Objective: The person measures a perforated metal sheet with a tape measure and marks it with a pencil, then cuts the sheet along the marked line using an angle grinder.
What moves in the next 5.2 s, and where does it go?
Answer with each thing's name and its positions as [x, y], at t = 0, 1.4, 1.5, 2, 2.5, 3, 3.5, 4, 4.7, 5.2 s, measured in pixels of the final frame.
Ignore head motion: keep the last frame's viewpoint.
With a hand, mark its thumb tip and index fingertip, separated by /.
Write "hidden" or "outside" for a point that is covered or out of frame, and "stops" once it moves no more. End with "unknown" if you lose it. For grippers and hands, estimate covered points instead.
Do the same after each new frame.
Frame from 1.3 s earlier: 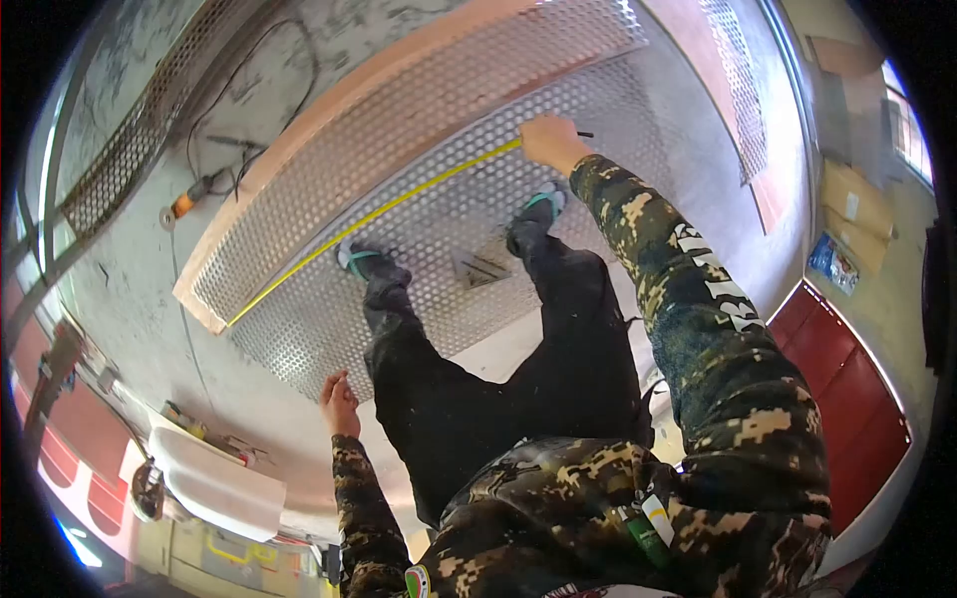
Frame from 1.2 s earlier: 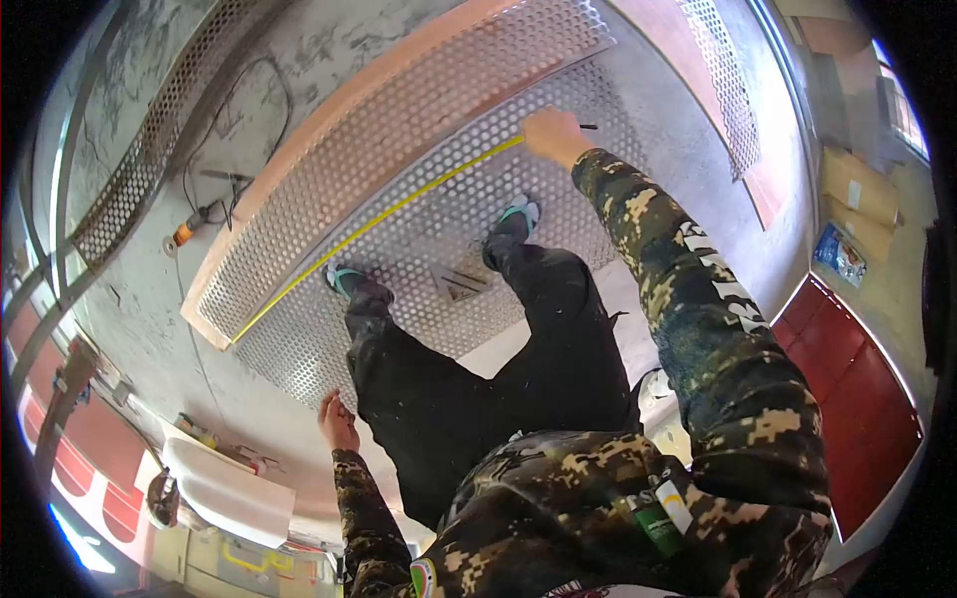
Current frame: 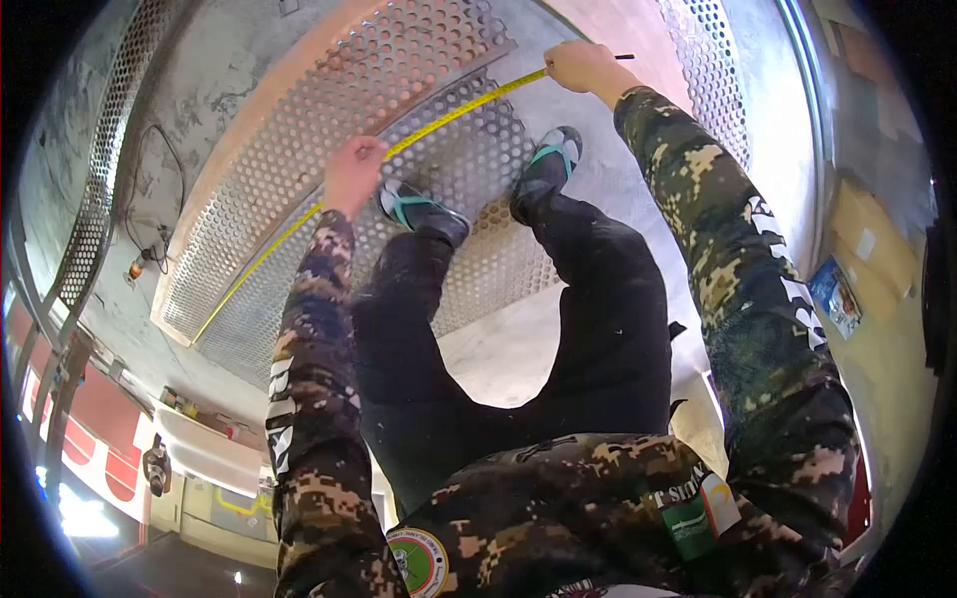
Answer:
yellow and black tape measure: [556, 69] [549, 46] [551, 46] [543, 52] [562, 56] [571, 66] [572, 65] [577, 62] [582, 57] [584, 58]
short yellow pencil: hidden hidden hidden hidden hidden [525, 50] [531, 55] [534, 60] [537, 62] [541, 64]
left hand: [383, 146]/[380, 145] [504, 62]/[499, 59] [506, 62]/[500, 59] [507, 65]/[489, 41] [513, 57]/[498, 42] [508, 69]/[498, 54] [510, 68]/[508, 64] [517, 67]/[510, 63] stops
right hand: [551, 69]/[552, 63] [545, 46]/[551, 40] [547, 47]/[552, 41] [536, 55]/[538, 41] [503, 62]/[485, 48] [524, 58]/[523, 50] [534, 58]/[531, 54] [539, 65]/[533, 59] stops

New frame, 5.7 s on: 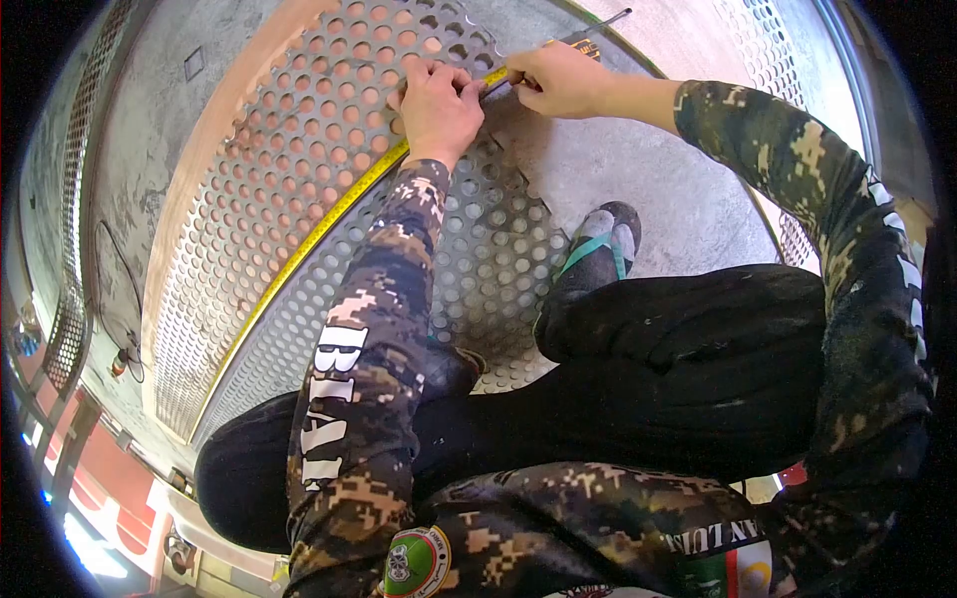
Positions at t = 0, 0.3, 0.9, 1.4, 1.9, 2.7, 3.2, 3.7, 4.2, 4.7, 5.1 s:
yellow and black tape measure: [583, 51] [584, 53] [585, 52] [585, 53] [547, 51] [562, 23] [555, 27] [557, 33] [453, 95] [444, 119] [479, 101]
left hand: [478, 84]/[467, 85] [479, 86]/[468, 85] [479, 84]/[469, 84] [479, 84]/[467, 83] [481, 81]/[468, 81] [412, 79]/[393, 67] [206, 348]/[216, 355] [233, 336]/[239, 331] [201, 373]/[203, 370] [179, 362]/[182, 356] [179, 352]/[181, 348]
right hand: [519, 86]/[515, 77] [512, 84]/[513, 73] [510, 81]/[513, 69] [515, 86]/[509, 77] [545, 66]/[539, 42] [554, 26]/[564, 23] [574, 13]/[584, 13] [583, 14]/[593, 13] [511, 43]/[526, 40] [495, 63]/[514, 62] [526, 50]/[541, 49]

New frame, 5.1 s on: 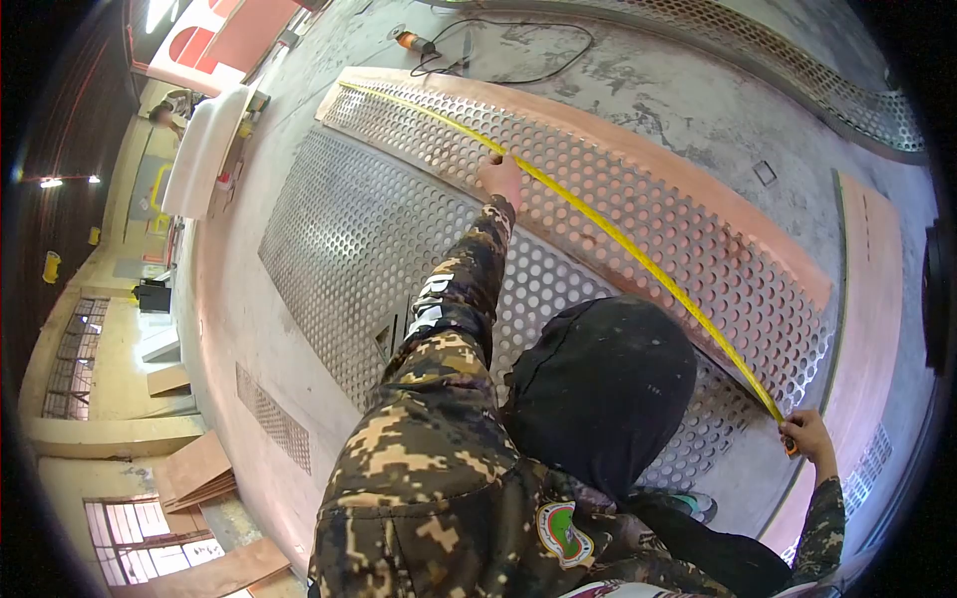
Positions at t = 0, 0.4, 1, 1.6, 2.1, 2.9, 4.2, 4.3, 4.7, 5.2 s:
yellow and black tape measure: [790, 438] [796, 449] [797, 450] [837, 411] [852, 388] [841, 354] [839, 366] stops
left hand: [506, 152]/[509, 154] [526, 163]/[527, 165] [530, 166]/[534, 170] [556, 176]/[557, 177] [806, 248]/[805, 231] [809, 303]/[808, 291] [810, 317]/[808, 311] stops
right hand: [783, 427]/[784, 433] [790, 439]/[789, 444] [791, 441]/[792, 445] [830, 406]/[830, 416] [847, 384]/[847, 389] [838, 349]/[839, 347] [821, 335]/[823, 329] stops

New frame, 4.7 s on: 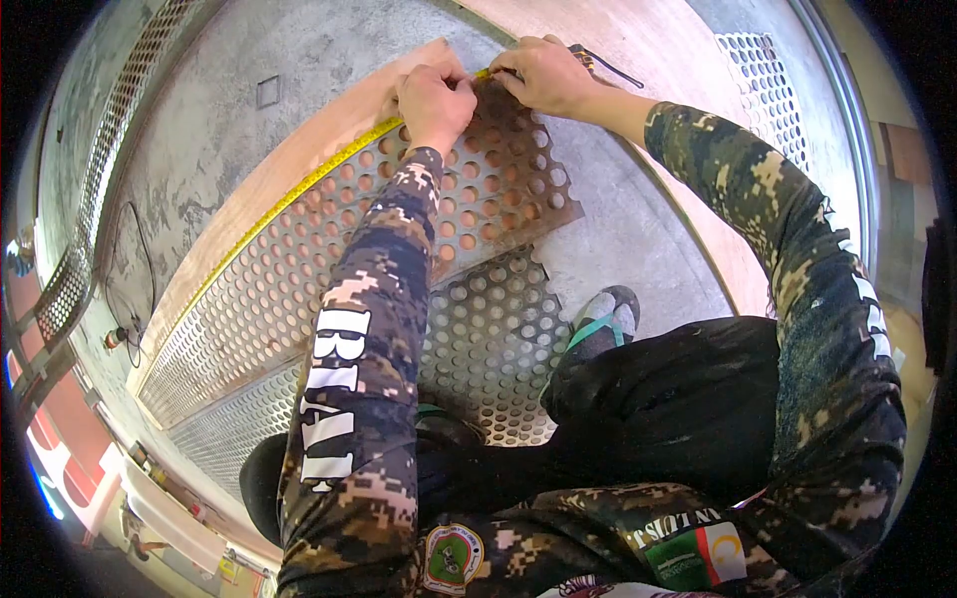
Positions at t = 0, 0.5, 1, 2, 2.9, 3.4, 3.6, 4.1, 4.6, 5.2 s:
yellow and black tape measure: [580, 57] [579, 57] [577, 59] [579, 60] [544, 64] [479, 113] [450, 133] [460, 141] [517, 167] [521, 181]
left hand: [469, 78]/[462, 77] [464, 79]/[460, 76] [467, 80]/[462, 80] [467, 82]/[462, 80] [449, 84]/[435, 84] [349, 185]/[347, 167] [345, 198]/[340, 185] [343, 229]/[339, 225] [414, 234]/[409, 252] [482, 209]/[461, 211]
right hand: [500, 75]/[496, 69] [497, 77]/[493, 70] [498, 79]/[494, 72] [496, 80]/[497, 77] [539, 75]/[528, 51] [495, 109]/[481, 95] [470, 122]/[455, 105] [454, 166]/[450, 134] [525, 184]/[510, 157] [524, 209]/[508, 180]

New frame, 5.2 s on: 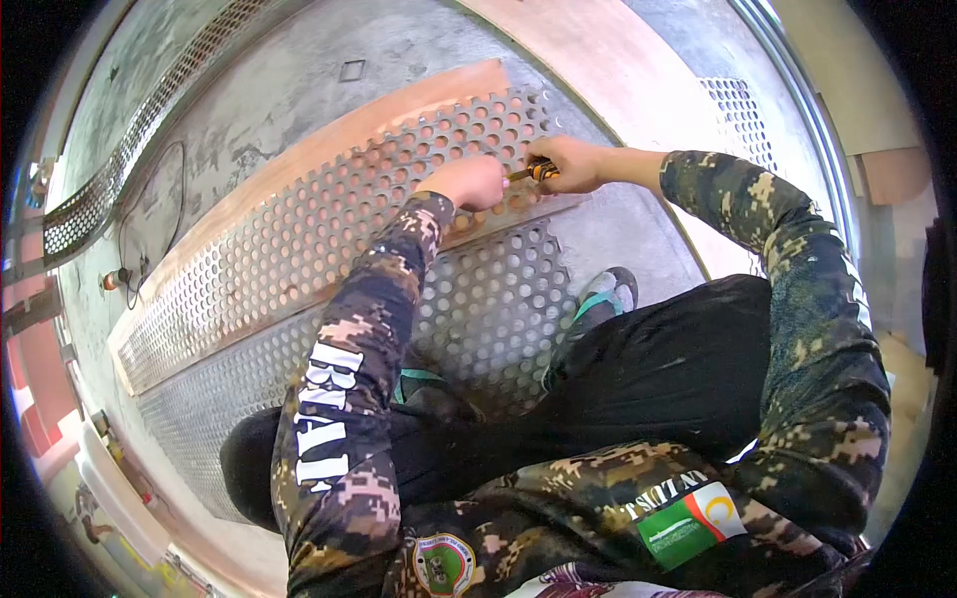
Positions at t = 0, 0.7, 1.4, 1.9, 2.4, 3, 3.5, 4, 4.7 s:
yellow and black tape measure: [541, 169] [637, 130] [691, 176] [721, 221] stops
small perforated metal sheet offcut: [740, 126] [740, 126] [740, 126] [740, 126] [740, 126] [777, 191] [782, 189] [825, 281] [700, 269]
left hand: [508, 186]/[489, 189] [338, 171]/[330, 156] [366, 216]/[371, 172] [433, 240]/[452, 193] [472, 234]/[501, 178] [514, 237]/[538, 185] [514, 237]/[537, 185] [515, 231]/[537, 186] [424, 43]/[438, 60]
right hand: [542, 191]/[530, 168] [628, 138]/[637, 120] [681, 176]/[692, 174] [680, 192]/[693, 179] [756, 210]/[758, 202] [789, 218]/[802, 228] [809, 225]/[814, 239] [872, 322]/[878, 313] [815, 298]/[814, 287]

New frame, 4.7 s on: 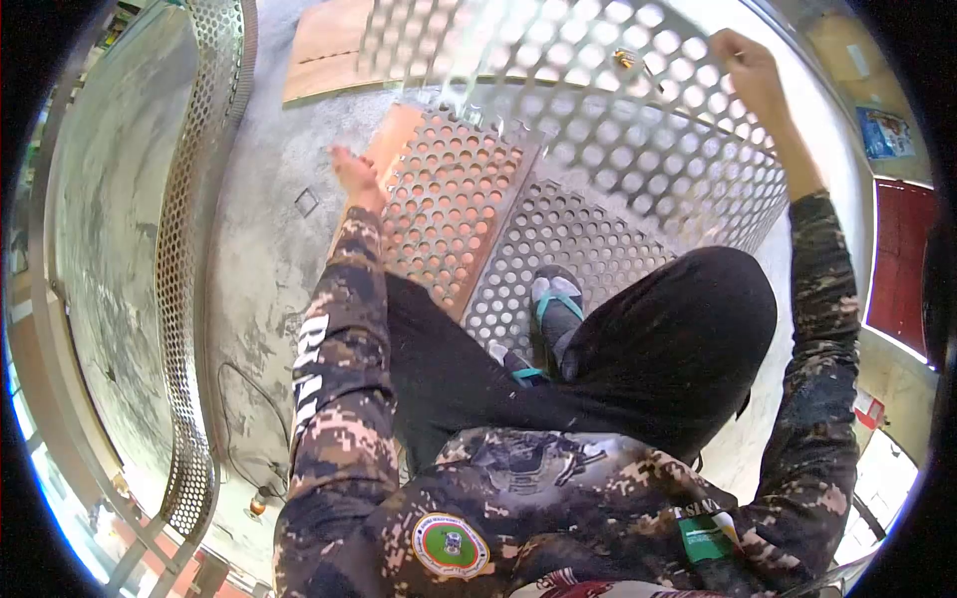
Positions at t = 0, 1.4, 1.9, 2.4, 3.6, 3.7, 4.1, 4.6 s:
small perforated metal sheet offcut: [613, 112] [548, 194] [540, 188] [521, 181] [539, 194] [539, 194] [538, 193] [528, 184]
left hand: [338, 144]/[356, 146] [398, 181]/[362, 171] [408, 187]/[371, 166] [404, 196]/[362, 176] stops
right hand: [717, 47]/[711, 41] [570, 167]/[573, 171] [571, 166]/[575, 168] [572, 166]/[578, 168] [567, 162]/[561, 157] [567, 163]/[561, 158] [563, 161]/[561, 157] [548, 155]/[549, 148]

